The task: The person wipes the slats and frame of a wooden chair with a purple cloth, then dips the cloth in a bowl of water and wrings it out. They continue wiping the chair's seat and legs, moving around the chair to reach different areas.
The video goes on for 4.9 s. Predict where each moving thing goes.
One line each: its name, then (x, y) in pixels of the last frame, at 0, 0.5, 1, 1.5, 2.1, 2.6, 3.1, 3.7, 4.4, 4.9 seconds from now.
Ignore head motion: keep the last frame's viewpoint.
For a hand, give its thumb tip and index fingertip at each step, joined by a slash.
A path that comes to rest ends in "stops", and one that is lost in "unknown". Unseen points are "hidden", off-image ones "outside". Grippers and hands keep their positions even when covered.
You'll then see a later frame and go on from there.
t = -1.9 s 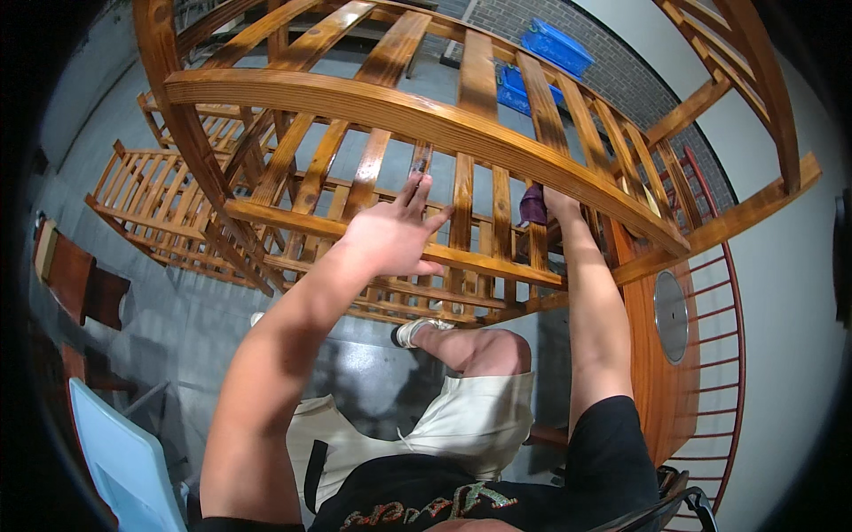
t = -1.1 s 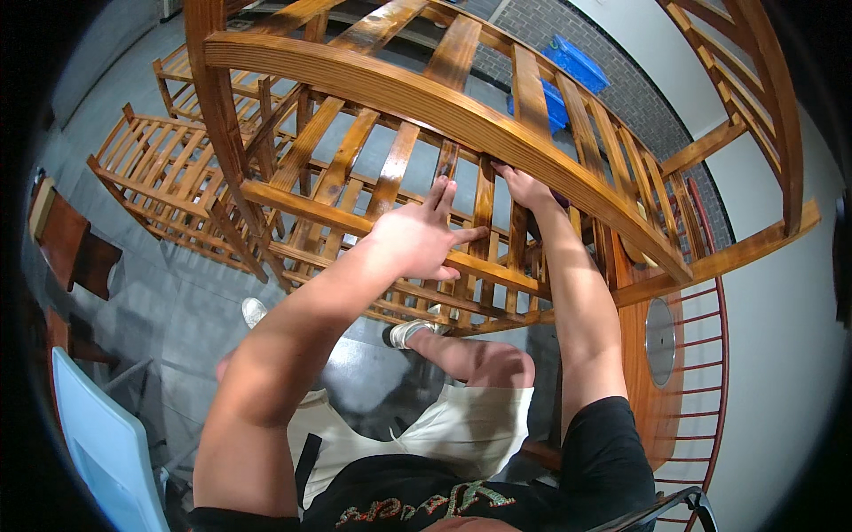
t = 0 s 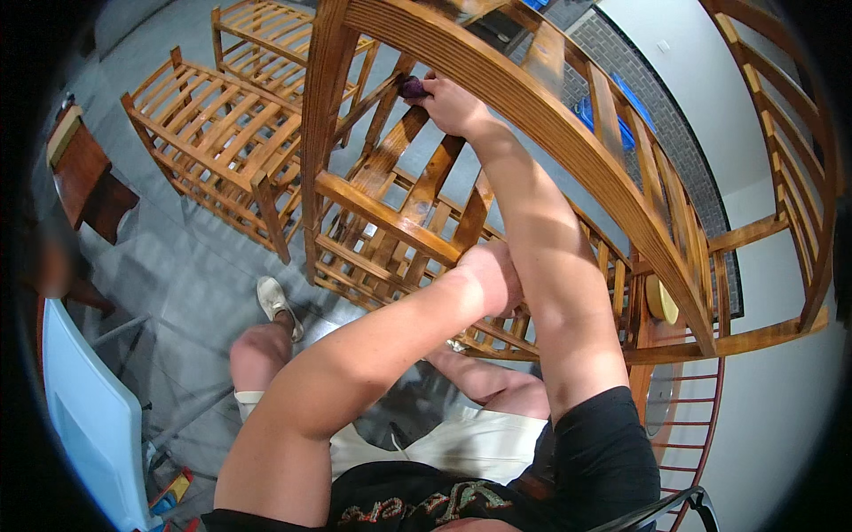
purple cloth: (411, 88) hidden hidden hidden (601, 346) (488, 417) (429, 396) (417, 407) (444, 390) (439, 403)
left hand: (511, 299)/(516, 283) (503, 300)/(510, 261) (499, 308)/(527, 260) (499, 308)/(526, 259) (447, 356)/(481, 318) (448, 418)/(460, 361) (425, 386)/(424, 366) (405, 378)/(411, 368) (428, 408)/(425, 382) (423, 394)/(432, 387)
right hand: (425, 97)/(428, 87) (465, 112)/(467, 99) (548, 179)/(553, 169) (610, 245)/(618, 240) (606, 355)/(610, 339) (515, 402)/(507, 381) (444, 397)/(454, 364) (453, 395)/(426, 389) (425, 428)/(425, 396) (431, 424)/(450, 380)

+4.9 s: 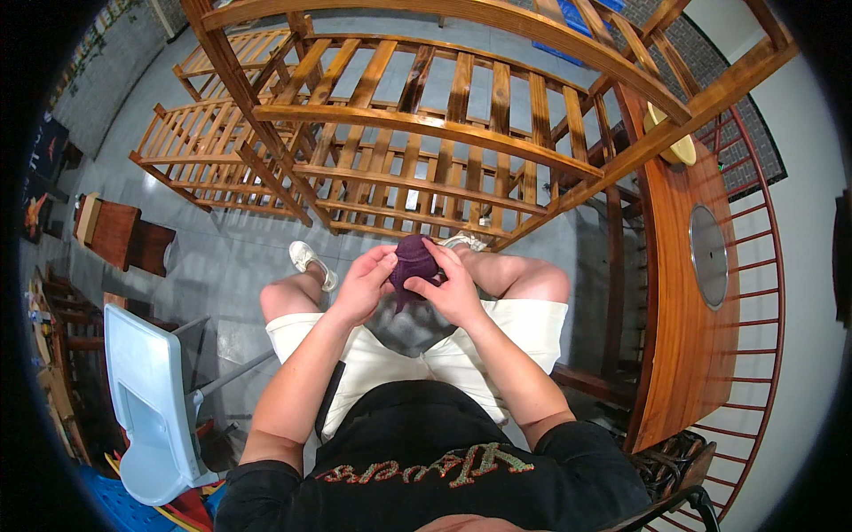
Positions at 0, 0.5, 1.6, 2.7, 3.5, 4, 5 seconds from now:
purple cloth: (414, 265) (415, 251) (408, 254) (652, 161) (772, 39) (760, 45) (667, 7)
slatted wooden rack: (457, 66) (457, 66) (457, 66) (457, 66) outside outside outside
left hand: (393, 257)/(404, 252) (400, 259)/(402, 260) (312, 234)/(318, 220) (312, 59)/(318, 13) unknown
right hand: (405, 285)/(424, 243) (410, 272)/(429, 256) (503, 252)/(494, 235) (683, 150)/(699, 114) unknown

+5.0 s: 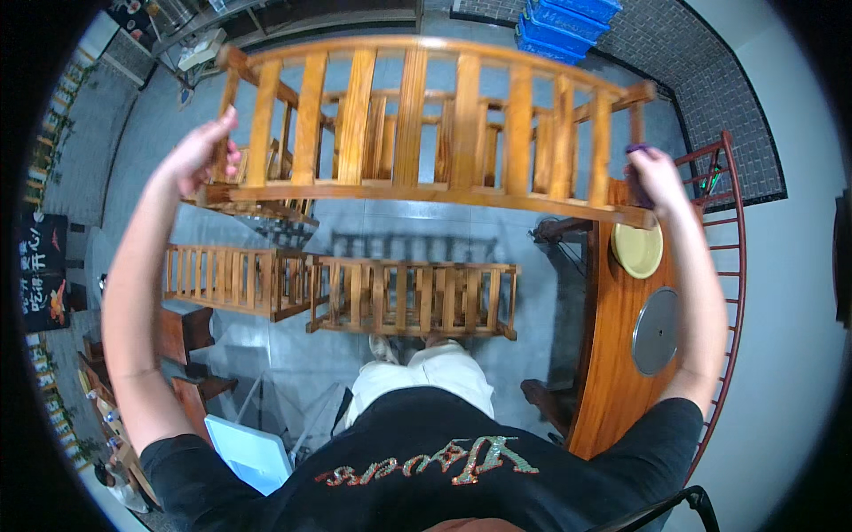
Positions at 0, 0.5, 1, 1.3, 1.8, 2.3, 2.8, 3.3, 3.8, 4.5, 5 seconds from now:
purple cloth: (638, 173) (530, 185) (522, 178) (529, 178) (460, 307) (523, 334) (577, 312) (626, 240) (620, 226) stops
slatted wooden rack: (419, 136) (416, 183) (423, 181) (424, 171) stops
left hand: (229, 110)/(234, 130) (320, 171)/(310, 177) (327, 174)/(304, 168) (383, 202)/(370, 177) (449, 315)/(457, 303) (514, 332)/(516, 310) (577, 300)/(571, 281) (629, 224)/(618, 213) (605, 239)/(614, 218) (608, 226)/(614, 212) (621, 216)/(615, 213)
right hand: (627, 153)/(625, 157) (530, 186)/(532, 189) (518, 174)/(524, 178) (530, 174)/(533, 169) (466, 302)/(462, 285) (556, 319)/(528, 309) (590, 312)/(591, 302) (635, 236)/(635, 231) (619, 240)/(623, 227) (623, 234)/(627, 224) (621, 232)/(627, 223)

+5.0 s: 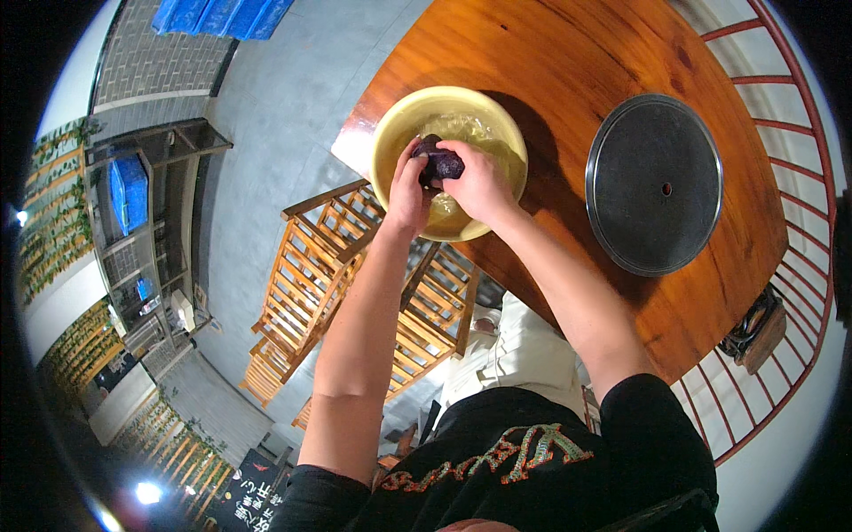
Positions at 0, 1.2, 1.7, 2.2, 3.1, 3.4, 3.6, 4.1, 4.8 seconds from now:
purple cloth: (438, 161) (440, 167) (433, 166) (437, 172) (430, 170) (414, 205) (356, 294) (311, 440) (327, 472)
left hand: (422, 153)/(426, 140) (409, 149)/(423, 135) (459, 200)/(452, 157) (426, 171)/(425, 159) (421, 173)/(430, 153) (417, 248)/(381, 178) (347, 330)/(332, 274) (304, 445)/(304, 429) (320, 473)/(319, 459)
right hand: (442, 179)/(443, 148) (422, 187)/(439, 147) (444, 159)/(431, 135) (453, 176)/(457, 177) (421, 195)/(437, 175) (422, 247)/(443, 173) (373, 343)/(373, 278) (318, 448)/(305, 430) (336, 474)/(314, 477)

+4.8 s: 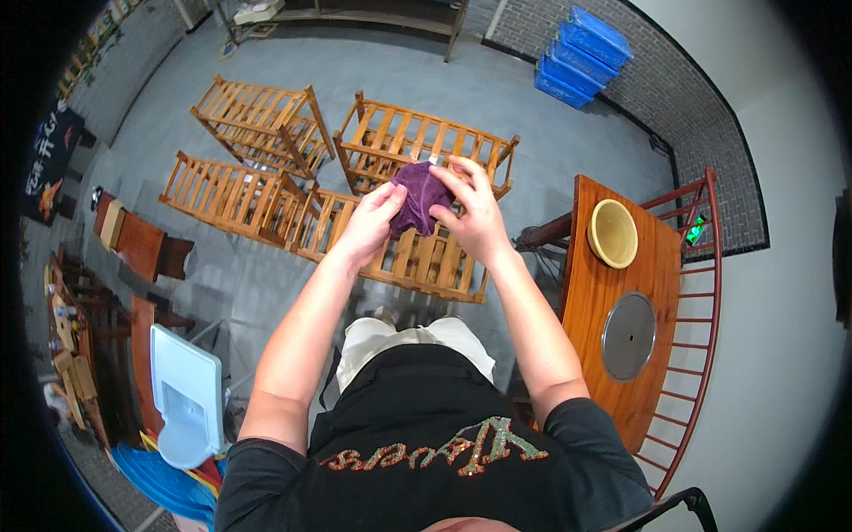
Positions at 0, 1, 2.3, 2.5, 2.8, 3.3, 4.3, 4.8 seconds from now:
purple cloth: (419, 197) (427, 253) (426, 253) (427, 248) (420, 246) (419, 268) (406, 347) (414, 350)
left hand: (401, 185)/(416, 183) (416, 243)/(422, 240) (414, 242)/(419, 235) (418, 237)/(423, 230) (411, 235)/(416, 226) (398, 247)/(407, 237) (421, 324)/(427, 304) (396, 284)/(398, 257)
right hand: (433, 211)/(433, 176) (446, 248)/(445, 243) (439, 258)/(438, 240) (441, 255)/(438, 240) (440, 250)/(433, 238) (451, 273)/(445, 260) (414, 355)/(410, 331) (434, 335)/(427, 315)

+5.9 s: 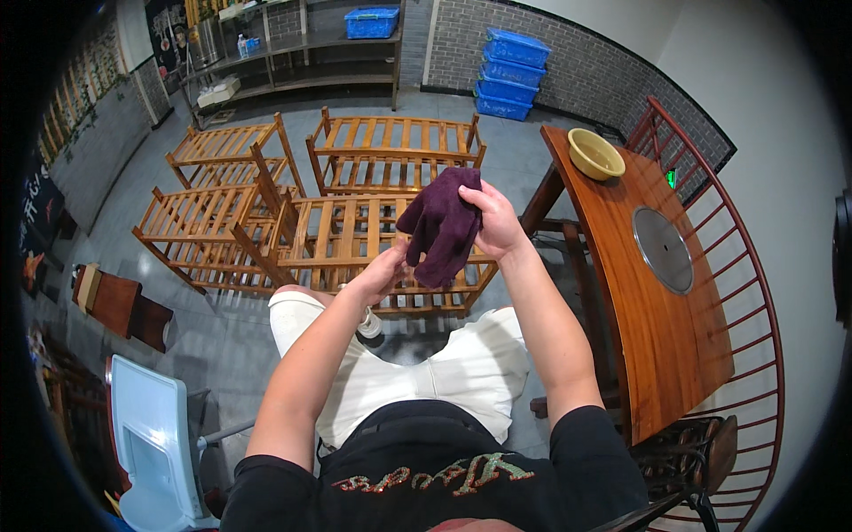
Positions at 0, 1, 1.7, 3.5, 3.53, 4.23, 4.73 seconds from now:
purple cloth: (442, 223) (425, 270) (432, 274) (448, 224) (445, 222) (446, 221) (452, 228)
left hand: (402, 238)/(419, 248) (381, 277)/(370, 245) (384, 275)/(381, 270) (424, 273)/(420, 225) stops
right hand: (461, 186)/(449, 178) (480, 264)/(488, 248) (484, 277)/(485, 270) (445, 214)/(468, 201) (444, 212)/(468, 199) (444, 218)/(469, 201) (448, 245)/(472, 226)

